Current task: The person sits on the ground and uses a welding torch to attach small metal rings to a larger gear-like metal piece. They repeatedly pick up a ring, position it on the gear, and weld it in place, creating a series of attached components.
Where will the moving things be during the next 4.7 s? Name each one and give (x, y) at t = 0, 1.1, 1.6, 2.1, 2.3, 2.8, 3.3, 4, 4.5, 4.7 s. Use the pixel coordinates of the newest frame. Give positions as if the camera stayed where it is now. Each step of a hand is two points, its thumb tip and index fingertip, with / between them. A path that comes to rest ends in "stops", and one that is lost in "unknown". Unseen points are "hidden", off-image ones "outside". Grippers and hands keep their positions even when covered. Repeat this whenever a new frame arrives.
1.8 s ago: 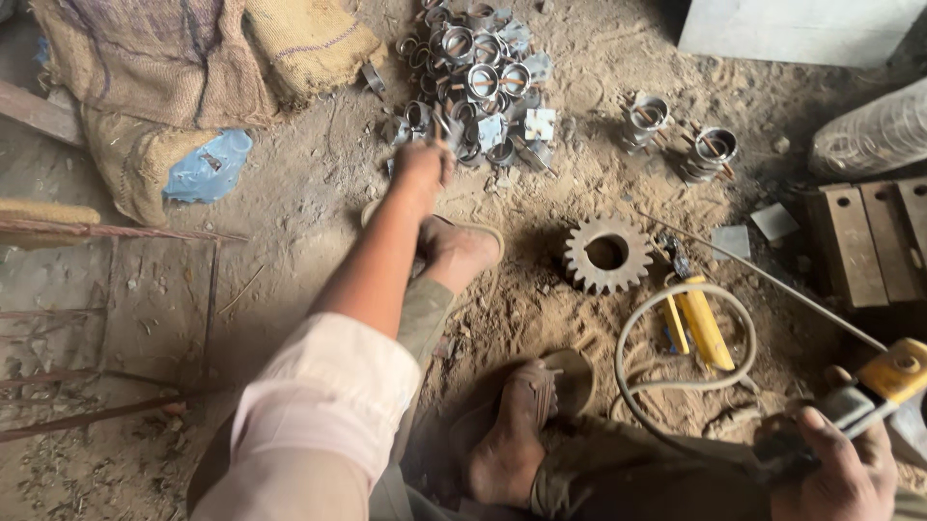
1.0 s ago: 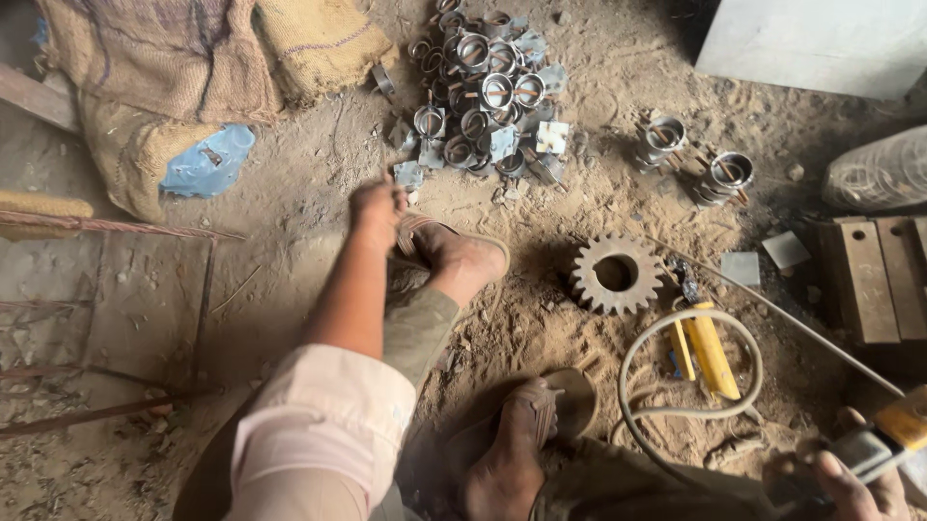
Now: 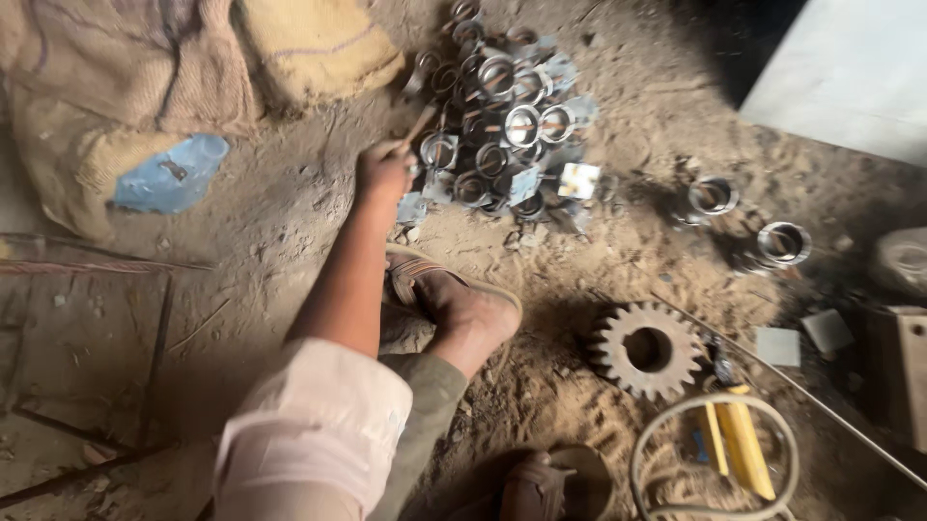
metal ring with cross pin: (711, 195) (734, 180) (707, 232) (616, 373) (608, 372) (609, 357) stops
short thin brown stick: (414, 130) hidden hidden hidden hidden hidden (579, 347) (611, 361) (609, 346) (611, 347)
left hand: (407, 150)/(410, 144) (667, 184)/(729, 135) (676, 257)/(697, 170) (612, 380)/(604, 306) (610, 388)/(598, 313) (515, 344)/(507, 338) (591, 351)/(589, 337) (611, 360)/(612, 353) (608, 341)/(607, 341) (608, 341)/(605, 341)

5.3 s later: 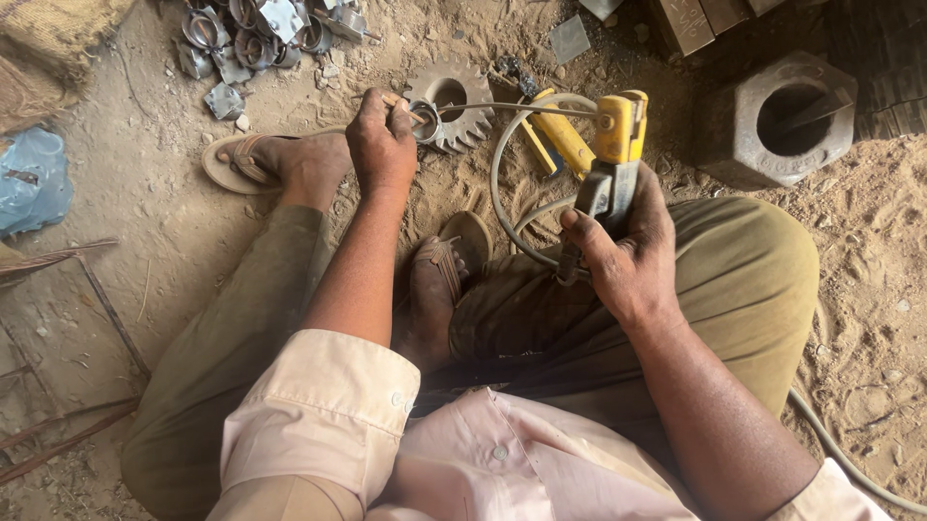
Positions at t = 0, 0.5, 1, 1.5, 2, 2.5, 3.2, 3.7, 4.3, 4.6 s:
yellow and black welding electrode holder: (613, 171) (614, 174) (612, 173) (622, 171) (615, 171) (634, 170) (619, 173) (652, 154) stops
right hand: (568, 215)/(606, 157) (566, 218)/(607, 159) (569, 217)/(605, 161) (576, 215)/(616, 155) (572, 215)/(608, 160) (583, 216)/(625, 155) (577, 218)/(606, 171) (618, 184)/(627, 171) (630, 182)/(639, 160) (622, 183)/(633, 155)

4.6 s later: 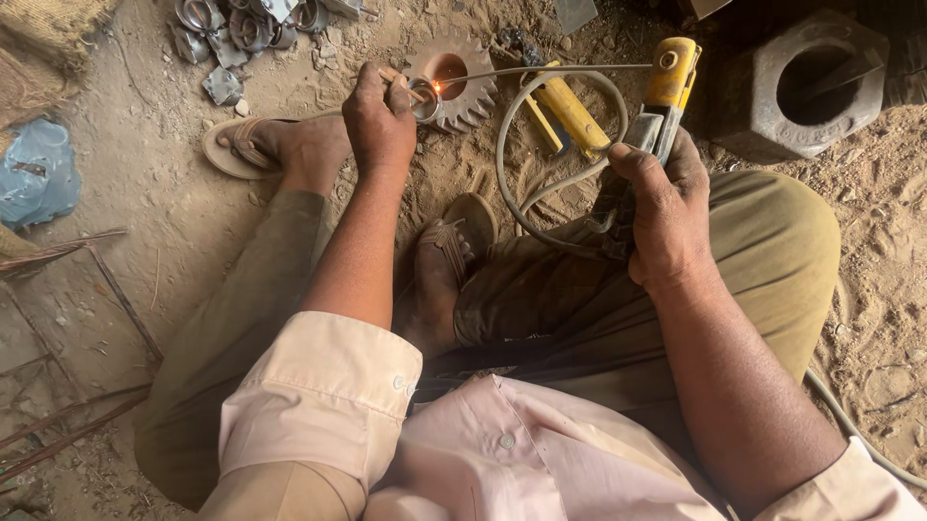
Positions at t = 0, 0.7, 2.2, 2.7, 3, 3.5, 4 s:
yellow and black welding electrode holder: (659, 116) (656, 115) (657, 109) (661, 107) (682, 98) (675, 100) (671, 99)
left hand: (399, 82)/(394, 79) (395, 80)/(390, 69) (395, 79)/(382, 64) (397, 75)/(395, 70) stops
right hand: (623, 152)/(635, 121) (627, 142)/(632, 143) (628, 138)/(631, 137) (635, 128)/(634, 134) (650, 130)/(651, 130) (644, 134)/(644, 118) (638, 135)/(642, 118)

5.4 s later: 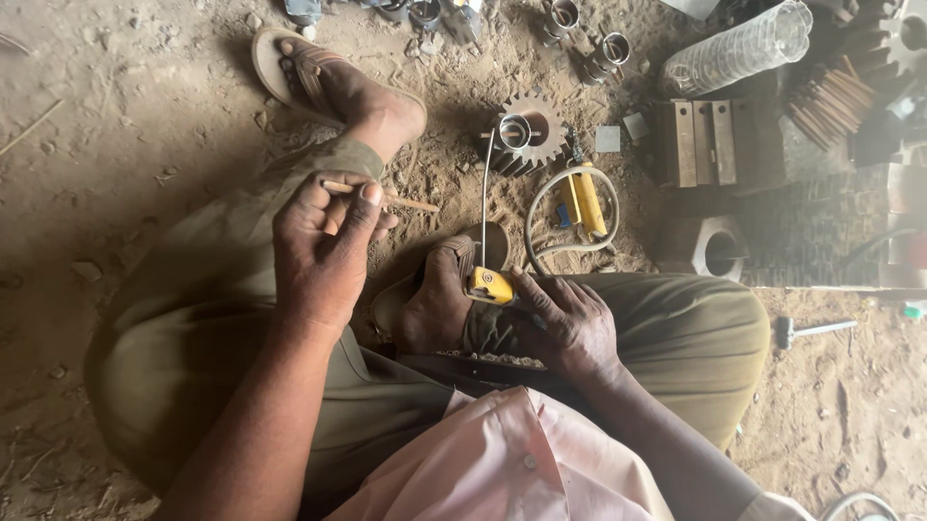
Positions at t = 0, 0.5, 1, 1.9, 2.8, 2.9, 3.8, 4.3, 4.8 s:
yellow and black welding electrode holder: (510, 294) (510, 288) (514, 295) (520, 290) (516, 291) (515, 291) (515, 284) (501, 285) (491, 272)
left hand: (373, 187)/(372, 190) (375, 184)/(372, 186) (379, 191)/(374, 192) (389, 200)/(388, 202) (381, 195)/(379, 197) (381, 196)/(378, 198) (380, 197)/(380, 198) (367, 199)/(366, 204) (359, 196)/(359, 200)
right hand: (518, 329)/(515, 271) (520, 325)/(520, 266) (521, 328)/(521, 272) (536, 320)/(530, 268) (530, 323)/(524, 270) (529, 322)/(523, 269) (525, 311)/(518, 260) (514, 316)/(503, 265) (509, 308)/(494, 250)

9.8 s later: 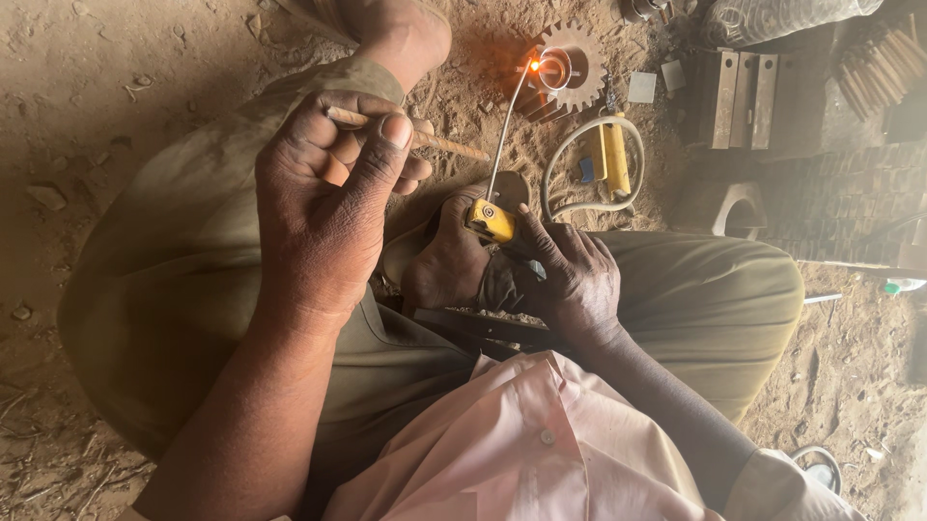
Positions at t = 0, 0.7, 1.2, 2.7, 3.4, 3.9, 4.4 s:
yellow and black welding electrode holder: (508, 232) (510, 229) (510, 232) (508, 231) (506, 233) (503, 237) (744, 205)
short thin brown stick: (410, 135) (412, 132) (413, 141) (417, 141) (417, 143) (413, 147) (428, 144)
left hand: (400, 123)/(397, 126) (402, 122)/(400, 123) (404, 128)/(401, 130) (407, 132)/(405, 131) (409, 132)/(404, 134) (405, 136)/(397, 140) (426, 139)/(420, 136)
right hand: (516, 266)/(522, 206) (519, 265)/(525, 202) (516, 266)/(524, 206) (515, 269)/(526, 206) (510, 269)/(518, 209) (510, 269)/(517, 212) (678, 222)/(723, 193)

